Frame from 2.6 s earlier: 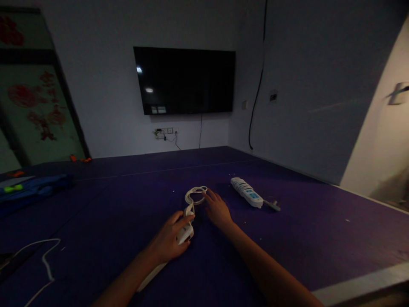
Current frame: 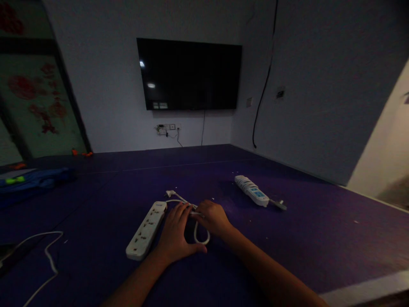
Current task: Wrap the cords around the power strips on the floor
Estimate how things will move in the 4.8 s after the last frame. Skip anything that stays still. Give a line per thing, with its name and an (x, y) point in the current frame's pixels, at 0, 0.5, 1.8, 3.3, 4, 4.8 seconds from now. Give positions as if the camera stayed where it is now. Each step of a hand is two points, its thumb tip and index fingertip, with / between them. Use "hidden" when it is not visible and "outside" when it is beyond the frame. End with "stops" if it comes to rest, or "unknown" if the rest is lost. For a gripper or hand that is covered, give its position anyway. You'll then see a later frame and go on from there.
left hand: (206, 253)/(193, 207) (201, 244)/(192, 209) (189, 227)/(187, 218) (185, 221)/(185, 217) (186, 221)/(186, 210) (190, 225)/(193, 223)
right hand: (192, 216)/(196, 215) (192, 216)/(194, 216) (198, 216)/(193, 212) (196, 219)/(194, 219) (196, 215)/(193, 214) (216, 197)/(210, 198)

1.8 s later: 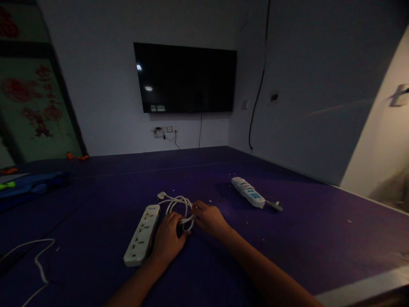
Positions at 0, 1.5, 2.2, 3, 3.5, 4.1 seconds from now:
left hand: (185, 230)/(184, 221) (182, 225)/(182, 221) (182, 224)/(183, 213) (186, 228)/(189, 226) (187, 229)/(190, 227) (182, 220)/(180, 217)
right hand: (195, 219)/(190, 215) (193, 222)/(190, 222) (193, 218)/(190, 217) (212, 200)/(207, 201) (195, 208)/(197, 208) (202, 211)/(196, 208)

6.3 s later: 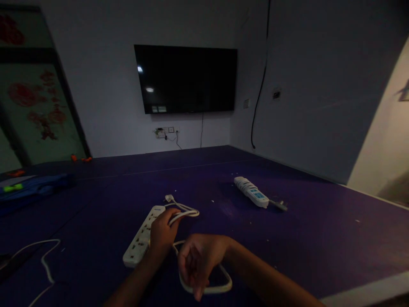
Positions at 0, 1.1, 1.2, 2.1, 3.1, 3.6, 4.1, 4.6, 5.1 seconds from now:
left hand: (180, 216)/(182, 214) (185, 220)/(184, 203) (187, 221)/(182, 203) (172, 221)/(170, 209) (188, 226)/(190, 217) (190, 228)/(193, 217) (187, 221)/(174, 199) (191, 232)/(200, 225) (185, 234)/(195, 228)
right hand: (199, 296)/(188, 281) (210, 199)/(207, 204) (212, 196)/(211, 203) (217, 198)/(216, 193) unknown

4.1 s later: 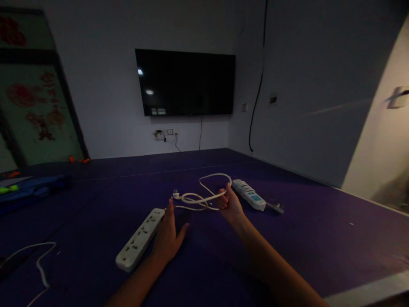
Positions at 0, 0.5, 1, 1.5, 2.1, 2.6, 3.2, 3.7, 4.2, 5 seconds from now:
white power strip with white cord: (141, 238) (141, 238) (141, 238) (141, 238) (141, 238) (141, 239) (141, 239) (140, 239) (141, 235) (161, 206)
left hand: (185, 224)/(172, 201) (188, 235)/(197, 227) (183, 236)/(193, 230) (183, 233)/(192, 226) (183, 233)/(192, 227) (187, 233)/(194, 227) (181, 227)/(187, 220) (166, 219)/(166, 205) (157, 230)/(148, 228) (169, 212)/(154, 194)

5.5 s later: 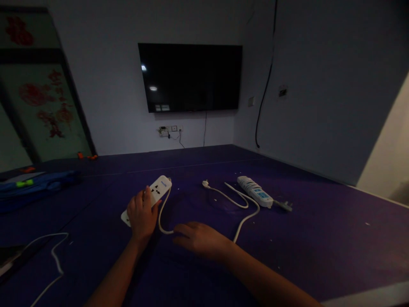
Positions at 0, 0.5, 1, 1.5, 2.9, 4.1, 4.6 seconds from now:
white power strip with white cord: (147, 200) (160, 203) (184, 215) (187, 213) (153, 201) (168, 207) (182, 219)
left hand: (159, 200)/(149, 187) (165, 208)/(168, 194) (189, 226)/(184, 200) (190, 226)/(178, 200) (163, 200)/(150, 189) (177, 212)/(175, 193) (188, 230)/(192, 206)
right hand: (180, 245)/(174, 244) (200, 213)/(188, 207) (227, 189)/(218, 182) (217, 189)/(210, 186) (196, 213)/(189, 202) (193, 222)/(193, 219) (198, 212)/(200, 207)

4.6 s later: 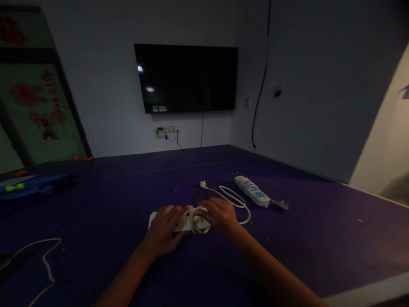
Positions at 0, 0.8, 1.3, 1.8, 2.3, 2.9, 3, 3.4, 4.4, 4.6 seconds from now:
white power strip with white cord: (180, 221) (192, 232) (197, 232) (191, 222) (186, 223) (184, 223) (183, 222) (184, 220) stops
left hand: (186, 232)/(189, 207) (194, 250)/(194, 213) (200, 250)/(195, 214) (188, 224)/(186, 208) (180, 213)/(183, 209) (178, 211)/(183, 207) (179, 211)/(180, 205) (182, 213)/(178, 203) (184, 213)/(181, 201) (183, 212)/(181, 200)

